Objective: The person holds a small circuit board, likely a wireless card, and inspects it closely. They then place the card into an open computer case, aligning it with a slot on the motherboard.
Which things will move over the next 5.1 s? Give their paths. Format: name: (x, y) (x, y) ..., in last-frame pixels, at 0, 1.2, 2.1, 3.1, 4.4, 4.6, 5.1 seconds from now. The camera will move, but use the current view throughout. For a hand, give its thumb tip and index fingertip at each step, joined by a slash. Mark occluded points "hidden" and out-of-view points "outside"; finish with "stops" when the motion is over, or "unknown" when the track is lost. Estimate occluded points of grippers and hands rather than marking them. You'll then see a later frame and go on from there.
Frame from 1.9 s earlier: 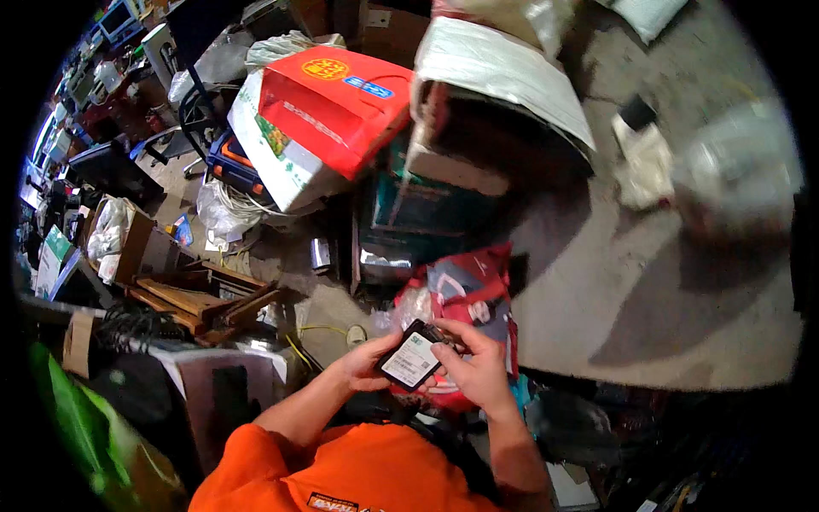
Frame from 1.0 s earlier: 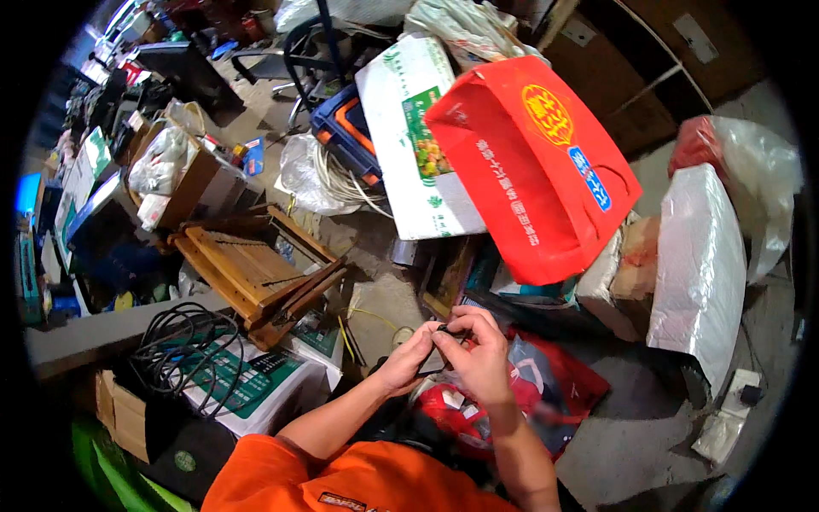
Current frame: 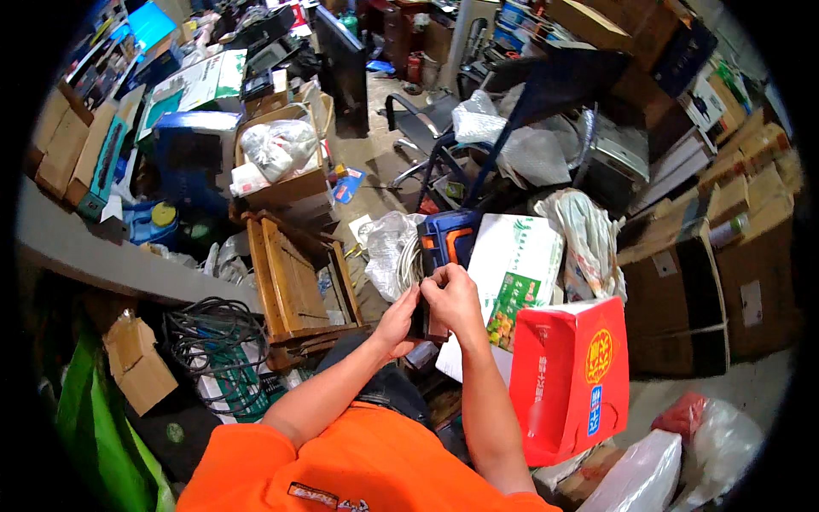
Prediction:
black SSD casing with white label: (426, 320) (363, 143) (352, 126) (361, 46) (359, 17) (360, 13) (368, 13)
small black circuit board: hidden (361, 153) (346, 128) (364, 47) outside outside (389, 1)
left hand: (412, 284)/(434, 285) (346, 132)/(378, 136) (336, 122)/(354, 126) (354, 45)/(363, 45) (353, 13)/(362, 19) (355, 10)/(365, 14) (365, 10)/(373, 15)
right hand: (429, 279)/(438, 279) (376, 112)/(376, 115) (348, 126)/(354, 105) (368, 47)/(370, 39) outside/(391, 0) outside (392, 0)/(393, 2)

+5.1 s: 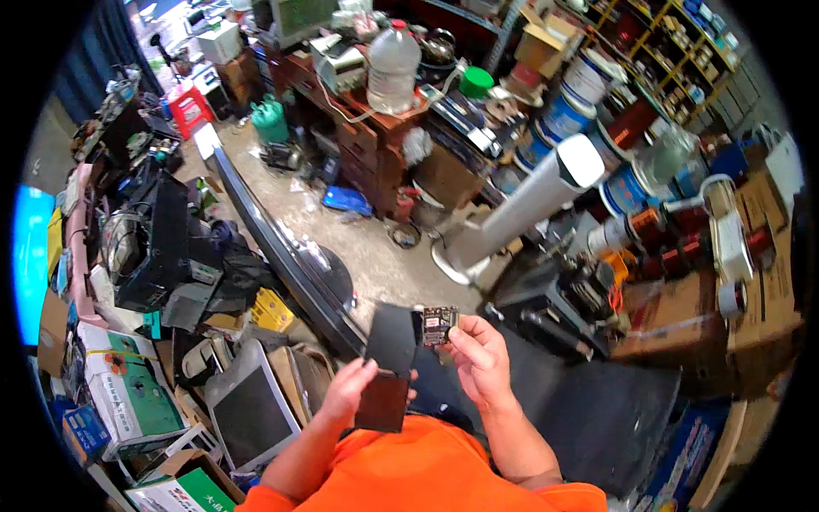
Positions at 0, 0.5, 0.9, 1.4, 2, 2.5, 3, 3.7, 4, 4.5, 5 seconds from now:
black SSD casing with white label: (386, 369) (405, 304) (402, 248) (333, 174) hidden hidden hidden hidden hidden hidden hidden
small black circuit board: (439, 325) (409, 252) (415, 243) (350, 175) (264, 81) (328, 75) (258, 76) (178, 89) (152, 96) (146, 141) (139, 167)
left hand: (374, 361)/(399, 362) (370, 290)/(416, 289) (376, 238)/(395, 228) (318, 166)/(324, 158) (230, 101)/(244, 108) (211, 124)/(216, 129) (206, 122)/(210, 126) (159, 130)/(161, 135) (156, 118)/(160, 119) (146, 136)/(147, 138) (140, 164)/(140, 168)
right hand: (454, 331)/(449, 324) (422, 252)/(419, 248) (426, 243)/(421, 240) (359, 167)/(356, 171) (271, 79)/(271, 82) (326, 75)/(325, 78) (288, 64)/(291, 68) (186, 80)/(187, 82) (153, 92)/(155, 91) (147, 135)/(150, 134) (139, 161)/(138, 162)

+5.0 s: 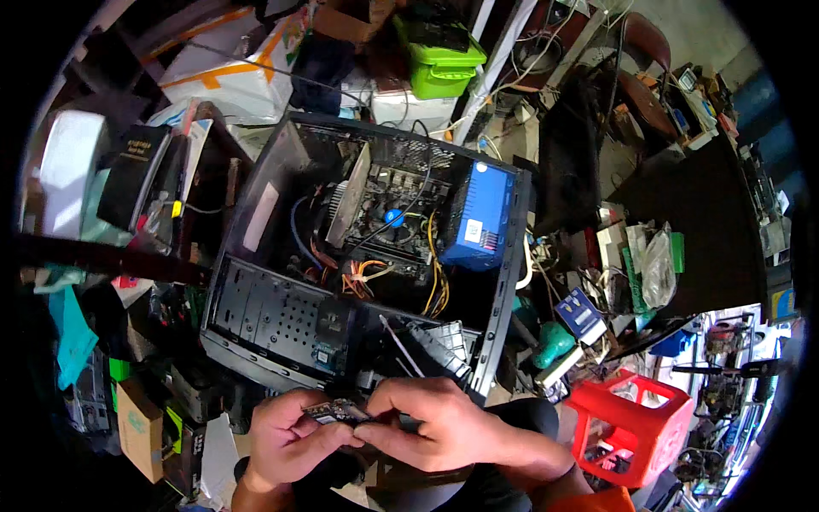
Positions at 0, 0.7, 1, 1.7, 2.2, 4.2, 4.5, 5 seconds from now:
small black circuit board: (338, 412) (353, 467) (337, 471) (349, 449) stops
left hand: (343, 430)/(336, 409) (363, 481)/(356, 471) (328, 485)/(333, 473) (326, 457)/(335, 443) (323, 457)/(332, 444) (319, 455)/(329, 439) (305, 453)/(327, 435) (303, 455)/(325, 436)
right hand: (368, 431)/(376, 420) (376, 472)/(380, 463) (372, 480)/(374, 476) (375, 466)/(382, 461) (373, 468)/(378, 463) (369, 462)/(374, 460) stops

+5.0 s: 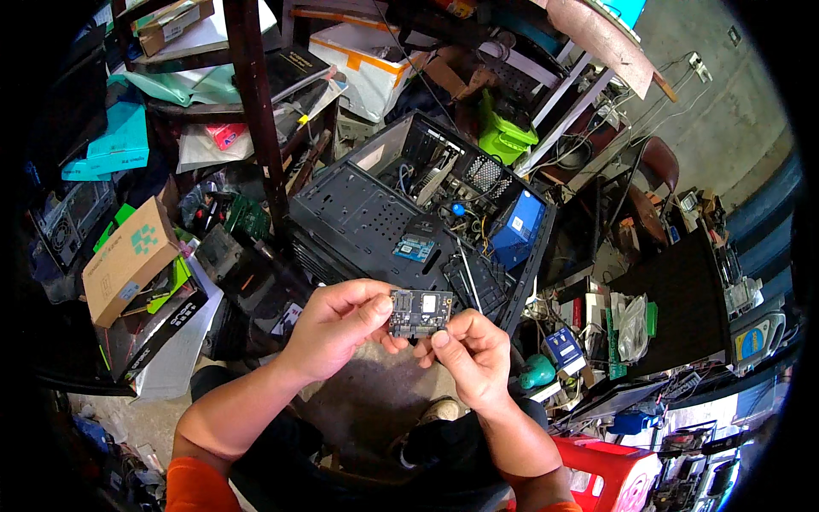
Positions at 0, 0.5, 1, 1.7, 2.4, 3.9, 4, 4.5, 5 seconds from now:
small black circuit board: (420, 312) (420, 313) (421, 312) (443, 329) (439, 329) (433, 330) stops
left hand: (383, 300)/(405, 296) (384, 301)/(403, 298) (393, 311)/(407, 290) (415, 348)/(417, 332) (411, 344)/(417, 319) (407, 343)/(414, 312) (408, 342)/(414, 312) (405, 338)/(414, 311) (414, 350)/(412, 284)
right hand: (438, 338)/(437, 343) (436, 339)/(436, 343) (447, 330)/(445, 337) (467, 310)/(459, 316) (465, 313)/(456, 319) stops

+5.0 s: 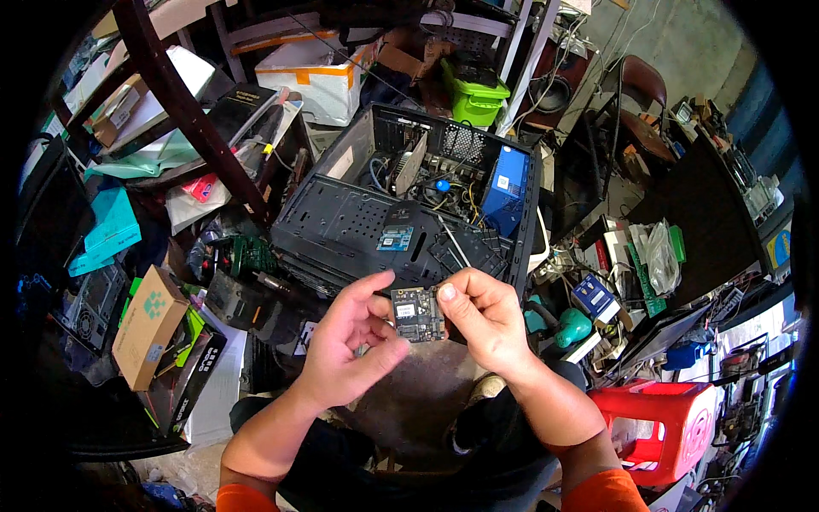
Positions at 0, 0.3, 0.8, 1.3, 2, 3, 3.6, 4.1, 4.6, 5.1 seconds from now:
left hand: (405, 343)/(390, 277) (411, 356)/(388, 275) (408, 352)/(396, 285) (406, 352)/(397, 289) (407, 351)/(395, 286) (411, 353)/(399, 286) (395, 327)/(410, 315) (389, 318)/(403, 316) stops
right hand: (445, 290)/(437, 304) (446, 291)/(438, 305) (444, 291)/(437, 305) (442, 295)/(434, 307) (443, 293)/(428, 289) (443, 290)/(429, 288) (441, 297)/(431, 288) (444, 296)/(440, 302) stops

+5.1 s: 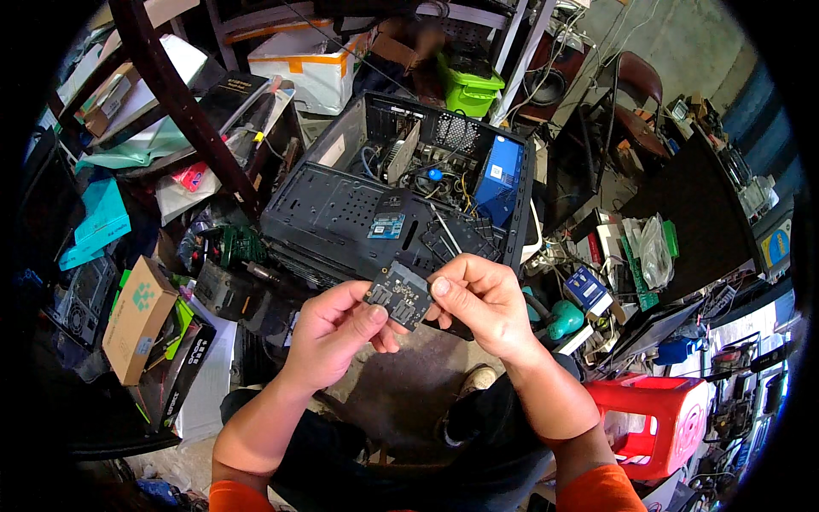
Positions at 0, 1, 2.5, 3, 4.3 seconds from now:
small black circuit board: (401, 294) (411, 301) (424, 322) stops
left hand: (379, 308)/(393, 303) (375, 317)/(398, 287) (405, 362)/(397, 291) (406, 360)/(397, 287) (404, 362)/(393, 286)
right hand: (438, 285)/(431, 291) (443, 291)/(430, 282) (458, 304)/(438, 290) stops

